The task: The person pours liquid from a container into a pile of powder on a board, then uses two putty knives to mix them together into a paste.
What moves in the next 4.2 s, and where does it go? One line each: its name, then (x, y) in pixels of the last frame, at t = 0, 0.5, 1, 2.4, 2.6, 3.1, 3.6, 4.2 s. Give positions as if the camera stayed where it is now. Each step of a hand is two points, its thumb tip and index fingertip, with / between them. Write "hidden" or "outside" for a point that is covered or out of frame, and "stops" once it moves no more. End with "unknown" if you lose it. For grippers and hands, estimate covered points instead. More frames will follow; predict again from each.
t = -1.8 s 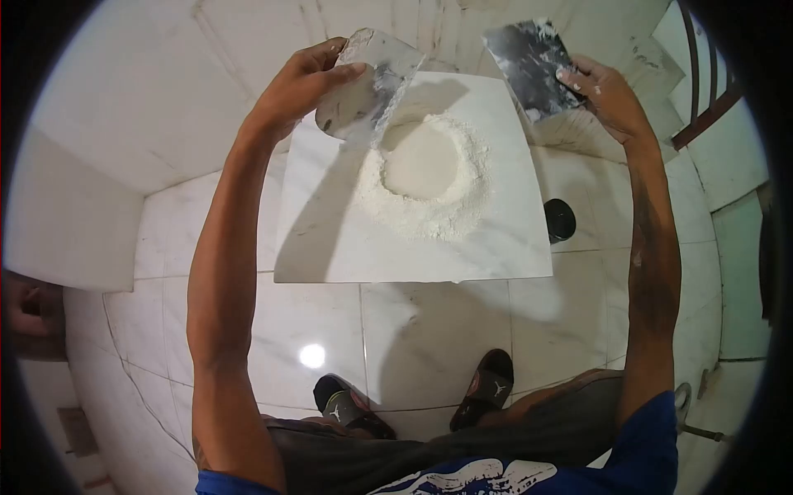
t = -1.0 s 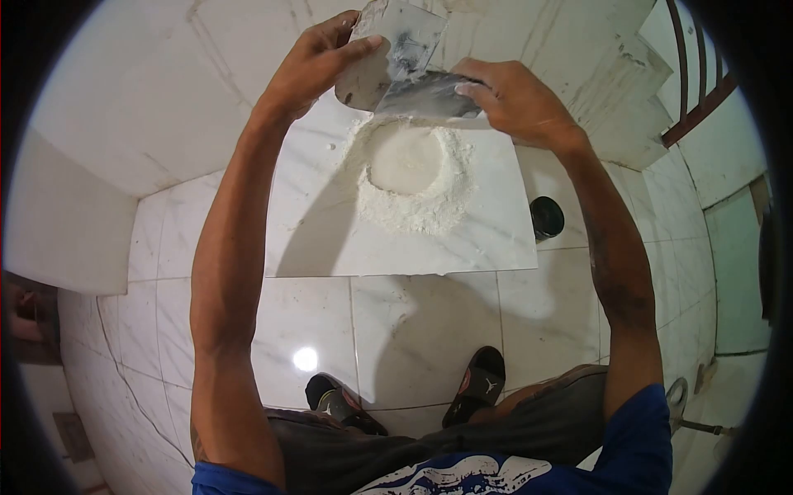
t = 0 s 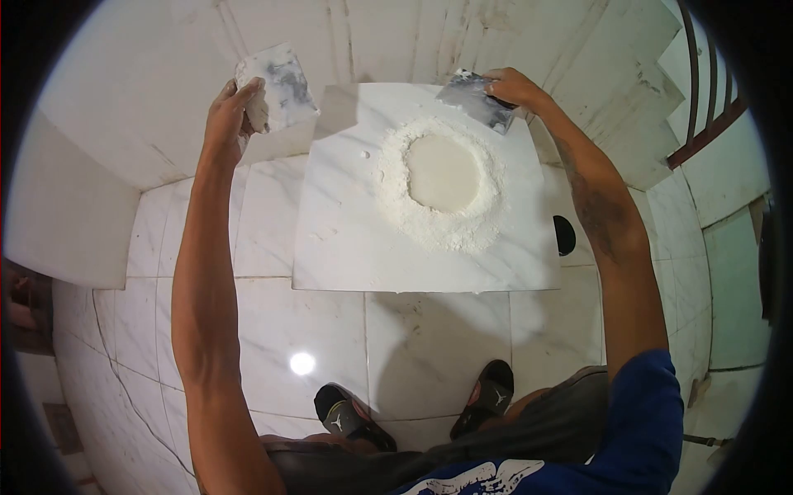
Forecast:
plaster-coated light putty knife: (278, 88) (279, 79) (281, 77) (263, 74) (265, 70) (264, 70) (265, 69) (277, 67)
dark metal putty knife: (478, 101) (422, 105) (406, 112) (368, 153) (376, 118) (378, 134) (361, 170) (454, 92)
left hand: (257, 78)/(260, 79) (258, 71)/(262, 69) (257, 68)/(261, 66) (235, 64)/(239, 63) (239, 59)/(243, 59) (228, 63)/(236, 57) (227, 59)/(237, 54) (248, 55)/(255, 52)
right hand: (488, 91)/(481, 81) (429, 93)/(418, 85) (422, 96)/(409, 90) (379, 122)/(367, 116) (390, 95)/(376, 86) (372, 116)/(365, 107) (367, 141)/(364, 136) (482, 81)/(476, 70)

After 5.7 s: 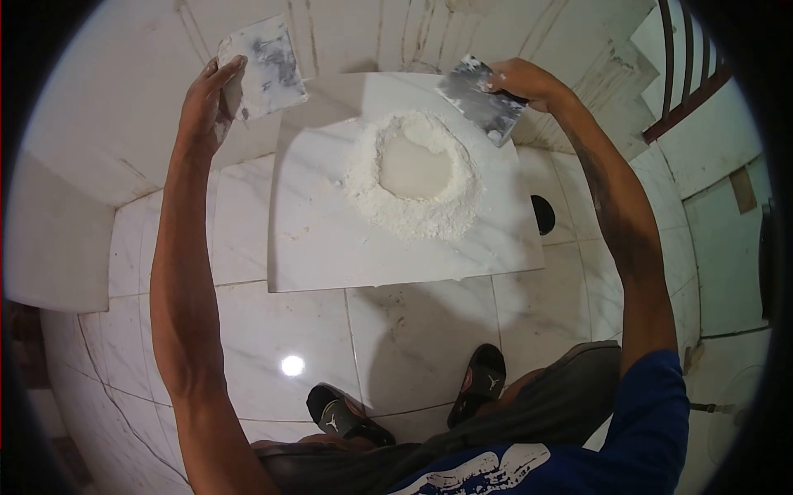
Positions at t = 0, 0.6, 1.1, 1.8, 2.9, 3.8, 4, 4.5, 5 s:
plaster-coated light putty knife: (263, 68) (261, 68) (261, 68) (269, 64) (281, 75) (279, 68) (283, 67) (294, 69) (293, 80)
dark metal putty knife: (483, 100) (450, 103) (460, 91) (504, 166) (507, 221) (484, 157) (493, 148) (484, 147) (474, 276)
left hand: (237, 60)/(241, 58) (234, 60)/(239, 58) (235, 59)/(239, 57) (241, 57)/(247, 54) (253, 56)/(260, 54) (236, 55)/(249, 47) (242, 53)/(254, 46) (259, 47)/(269, 42) (263, 54)/(260, 48)
right hand: (489, 88)/(486, 87) (448, 91)/(444, 92) (467, 83)/(462, 75) (502, 147)/(496, 149) (520, 212)/(516, 219) (492, 138)/(489, 149) (503, 133)/(510, 136) (514, 155)/(518, 149) (511, 291)/(492, 271)

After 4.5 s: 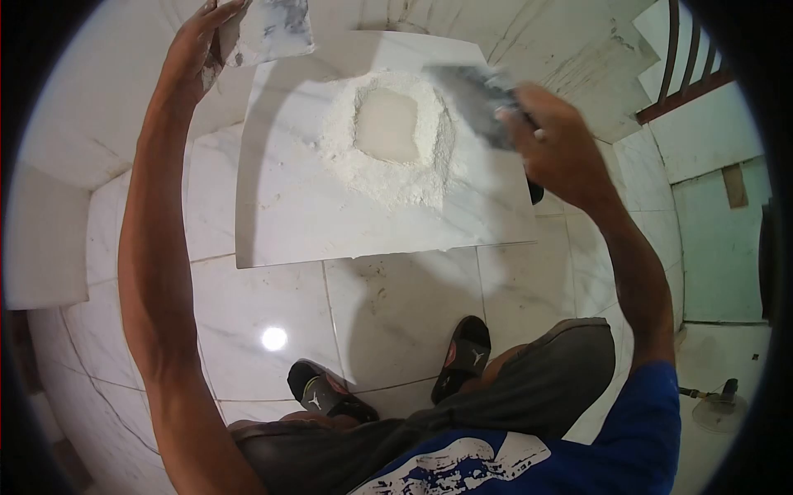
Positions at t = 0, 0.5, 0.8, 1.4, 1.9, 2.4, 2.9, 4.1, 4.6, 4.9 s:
plaster-coated light putty knife: (268, 25) (266, 35) (264, 33) (263, 29) (263, 34) (263, 33) (262, 34) (252, 28) (261, 23) (256, 23)
dark metal putty knife: (480, 105) (465, 248) (443, 227) (423, 178) (405, 230) (360, 189) (357, 211) (416, 184) (407, 204) (403, 139)
left hand: (230, 3)/outside (233, 8)/(231, 4) (231, 1)/outside outside outside outside outside outside outside outside
right hand: (514, 115)/(518, 110) (505, 265)/(486, 243) (480, 241)/(460, 224) (473, 183)/(460, 171) (450, 247)/(443, 232) (405, 211)/(404, 199) (403, 246)/(400, 230) (468, 201)/(455, 181) (461, 216)/(450, 201) (468, 136)/(458, 134)

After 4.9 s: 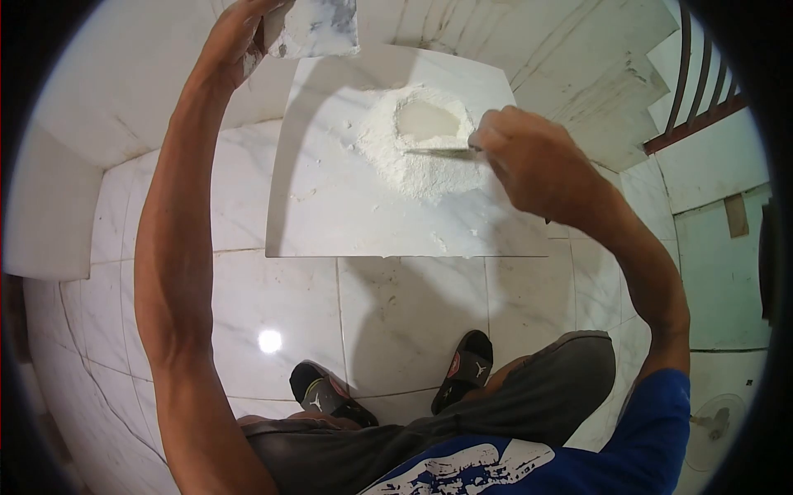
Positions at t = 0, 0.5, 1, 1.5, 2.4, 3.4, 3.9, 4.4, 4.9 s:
plaster-coated light putty knife: (312, 24) (312, 25) (314, 22) (311, 21) (312, 36) (312, 27) (302, 22) (290, 25) (282, 18)
dark metal putty knife: (442, 151) (535, 170) (511, 154) (528, 129) (503, 129) (496, 100) (466, 91) (422, 69) (410, 50)
left hand: outside outside outside outside (287, 11)/(294, 12) (292, 2)/(294, 4) (281, 0)/(286, 2) (269, 4)/(273, 7) outside
right hand: (500, 154)/(491, 151) (549, 159)/(543, 168) (521, 140)/(512, 151) (539, 122)/(534, 127) (513, 112)/(513, 120) (500, 82)/(500, 90) (461, 72)/(465, 75) (423, 60)/(407, 52) (414, 40)/(396, 26)

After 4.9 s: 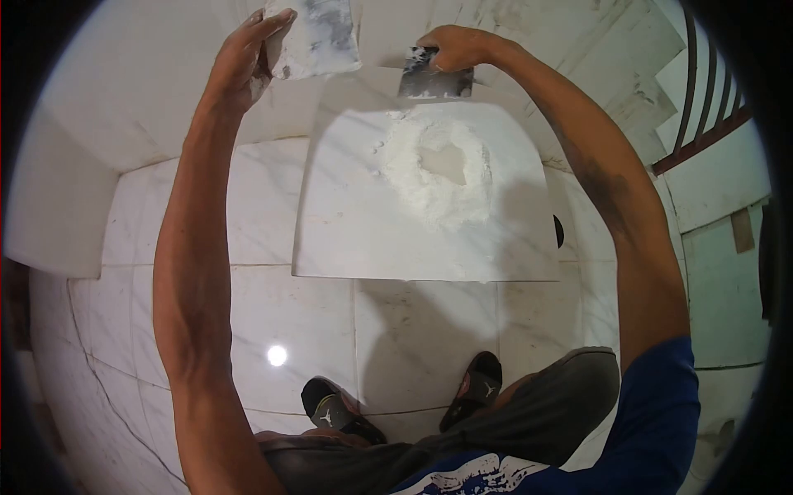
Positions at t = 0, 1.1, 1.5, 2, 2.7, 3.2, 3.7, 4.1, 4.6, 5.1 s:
plaster-coated light putty knife: (313, 35) (297, 31) (305, 27) (307, 39) (325, 40) (325, 44) (325, 46) (325, 39) stops
dark metal putty knife: (435, 74) (394, 158) (415, 142) (444, 261) (410, 231) (460, 192) (504, 242) (493, 206) (503, 134) (519, 123)
left hand: (285, 14)/(294, 12) (263, 3)/outside outside (270, 11)/(274, 9) (290, 10)/(286, 4) (293, 14)/(292, 7) (297, 14)/(295, 10) (290, 12)/(293, 7) (277, 12)/(278, 7) (288, 17)/(300, 14)
right hand: (440, 64)/(421, 49) (399, 131)/(396, 138) (423, 103)/(408, 110) (479, 261)/(467, 242) (447, 265)/(440, 241) (501, 217)/(498, 204) (540, 256)/(527, 241) (534, 207)/(522, 197) (554, 144)/(549, 131) (553, 146)/(557, 130)

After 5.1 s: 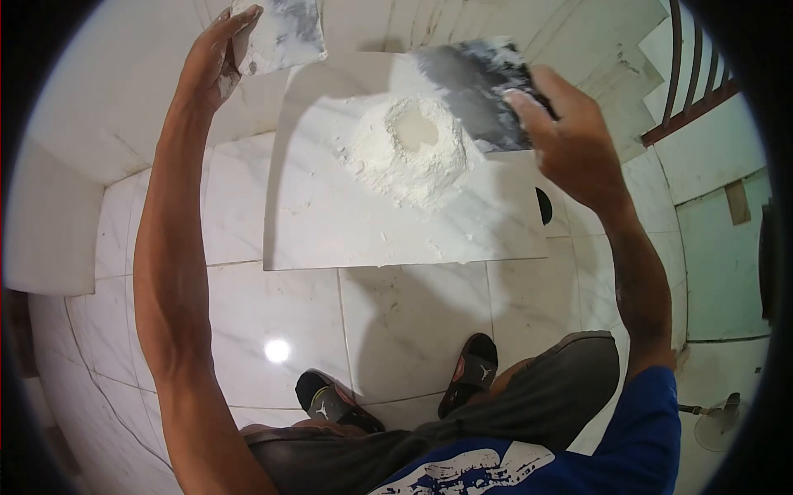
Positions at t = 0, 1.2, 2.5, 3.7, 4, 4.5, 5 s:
plaster-coated light putty knife: (280, 32) (290, 54) (295, 57) (288, 64) (287, 64) (289, 64) (294, 64)
dark metal putty knife: (483, 94) (478, 238) stops
dark green container with yellow label: (544, 205) (531, 212) (551, 110) (483, 98) (479, 99) (480, 99) (483, 90)
left hand: (241, 17)/(256, 13) (270, 38)/(271, 36) (279, 42)/(283, 42) (271, 50)/(275, 51) (272, 48)/(276, 48) (273, 47)/(278, 47) (279, 47)/(284, 44)
right hand: (517, 112)/(520, 95) (551, 215)/(543, 226) (599, 93)/(571, 57) (515, 59)/(480, 39) (512, 59)/(476, 40) (511, 57)/(478, 38) (523, 48)/(488, 25)

